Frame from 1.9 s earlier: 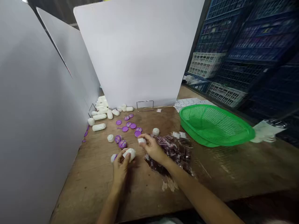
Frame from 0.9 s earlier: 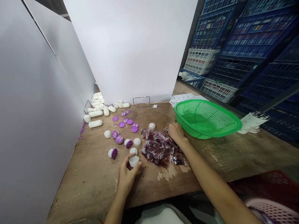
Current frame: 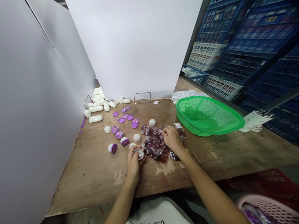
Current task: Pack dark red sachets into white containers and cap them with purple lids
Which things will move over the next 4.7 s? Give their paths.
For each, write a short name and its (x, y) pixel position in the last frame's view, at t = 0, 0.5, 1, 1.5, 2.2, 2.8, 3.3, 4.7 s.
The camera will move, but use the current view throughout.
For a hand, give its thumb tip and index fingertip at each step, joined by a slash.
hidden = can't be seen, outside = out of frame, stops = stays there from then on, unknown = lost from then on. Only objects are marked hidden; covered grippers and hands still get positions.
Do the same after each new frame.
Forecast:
white container: (139, 154) (137, 156) (126, 158) (131, 154) (136, 152) (126, 158) (121, 154) (121, 152)
white container: (152, 123) (152, 123) (152, 123) (152, 123) (152, 123) (152, 123) (144, 124) (144, 154)
purple lid: (135, 125) (135, 125) (133, 126) (129, 151) (136, 149) (126, 155) (120, 153) (121, 152)
dark red sachet: (163, 134) (137, 154) (125, 158) hidden hidden hidden hidden hidden
left hand: (141, 152)/(141, 148) (133, 152)/(137, 147) (128, 153)/(127, 149) (132, 152)/(130, 145) (133, 153)/(132, 151) (124, 157)/(125, 151) (125, 155)/(119, 145) (145, 153)/(144, 145)
right hand: (163, 134)/(161, 136) (140, 153)/(134, 155) (134, 125)/(131, 122) (134, 160)/(126, 149) (138, 155)/(133, 147) (130, 147)/(127, 136) (144, 122)/(142, 121) (176, 128)/(176, 126)

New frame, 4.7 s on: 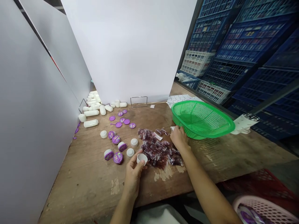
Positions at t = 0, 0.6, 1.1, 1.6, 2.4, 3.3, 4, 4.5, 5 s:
white container: (142, 160) (146, 155) (140, 156) (143, 154) (128, 162) (139, 155) (133, 160) (127, 160) (123, 166)
purple lid: (133, 125) (133, 125) (133, 125) (133, 125) (133, 125) (140, 152) (132, 156) (128, 159) (123, 165)
small white sachet: (173, 128) (148, 155) (142, 158) hidden hidden hidden hidden hidden hidden
small white sachet: (152, 106) (152, 106) (152, 106) (152, 106) (152, 106) (152, 106) (152, 106) (151, 108) (145, 118)
dark red sachet: hidden hidden (164, 128) (143, 154) (127, 162) hidden hidden hidden hidden
left hand: (144, 159)/(142, 150) (144, 152)/(145, 146) (143, 151)/(142, 150) (143, 154)/(144, 150) (131, 158)/(130, 157) (137, 158)/(134, 149) (132, 162)/(130, 159) (124, 155)/(128, 148) (107, 130)/(106, 126)
right hand: (172, 132)/(173, 130) (155, 147)/(152, 149) (164, 132)/(163, 133) (147, 155)/(146, 157) (132, 129)/(130, 127) (139, 160)/(137, 153) (135, 165)/(126, 158) (146, 108)/(147, 106) (152, 114)/(151, 116)

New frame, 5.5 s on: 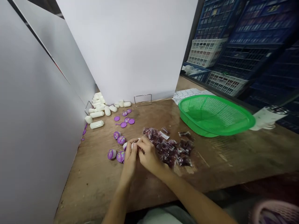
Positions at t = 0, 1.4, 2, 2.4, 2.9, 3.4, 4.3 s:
white container: (135, 146) (121, 160) (129, 154) (131, 152) (128, 151) (127, 152) (130, 148)
purple lid: (131, 121) (129, 123) (129, 152) (133, 149) (128, 148) (128, 149) hidden
left hand: (136, 143)/(139, 142) (121, 152)/(123, 151) (125, 150)/(128, 144) unknown
right hand: (136, 147)/(132, 151) (126, 120)/(126, 119) (133, 159)/(124, 149) (136, 153)/(128, 146) (131, 154)/(125, 147) (132, 156)/(125, 149) (126, 147)/(127, 146)

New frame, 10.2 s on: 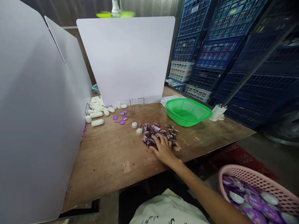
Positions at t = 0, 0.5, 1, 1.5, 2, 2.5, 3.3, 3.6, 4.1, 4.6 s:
stack of white containers: (98, 123) (98, 123) (98, 123) (98, 123) (105, 124) (106, 124) (101, 124) stops
white container: hidden hidden hidden hidden hidden hidden (121, 132) (122, 130) (125, 127) (130, 140)
right hand: (152, 146)/(152, 137) (145, 147)/(142, 140) (151, 141)/(147, 136) (126, 121)/(123, 121) (105, 121)/(105, 121) (107, 120)/(107, 122) (132, 120)/(130, 122) (130, 134)/(126, 134) (135, 124)/(133, 124) (148, 135)/(147, 133)

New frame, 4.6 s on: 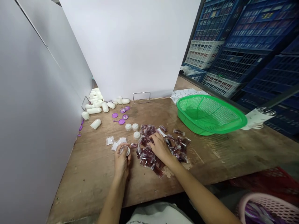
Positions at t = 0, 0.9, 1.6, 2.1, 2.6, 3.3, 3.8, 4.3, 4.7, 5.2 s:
white container: (135, 127) (135, 127) (135, 127) (135, 127) (135, 127) (134, 127) (116, 145) (121, 151) (125, 157) (134, 152)
purple lid: (125, 117) (125, 117) (122, 115) (128, 149) (133, 142) (121, 154) hidden hidden hidden (118, 159)
white container: (125, 151) (123, 154) (115, 154) (128, 152) (132, 145) (122, 155) hidden hidden hidden (118, 160)
dark red sachet: (151, 139) (123, 153) (116, 154) hidden hidden hidden hidden hidden hidden hidden
left hand: (129, 146)/(127, 145) (123, 152)/(123, 145) (116, 150)/(112, 148) (127, 147)/(126, 144) (131, 146)/(129, 151) (126, 156)/(125, 151) (120, 144)/(115, 138) unknown
right hand: (149, 142)/(148, 139) (127, 148)/(119, 149) (121, 120)/(120, 117) (133, 153)/(124, 145) (135, 149)/(130, 140) (134, 136)/(129, 136) (124, 133)/(126, 138) (148, 129)/(146, 130) (123, 139)/(123, 138) (145, 134)/(143, 136)

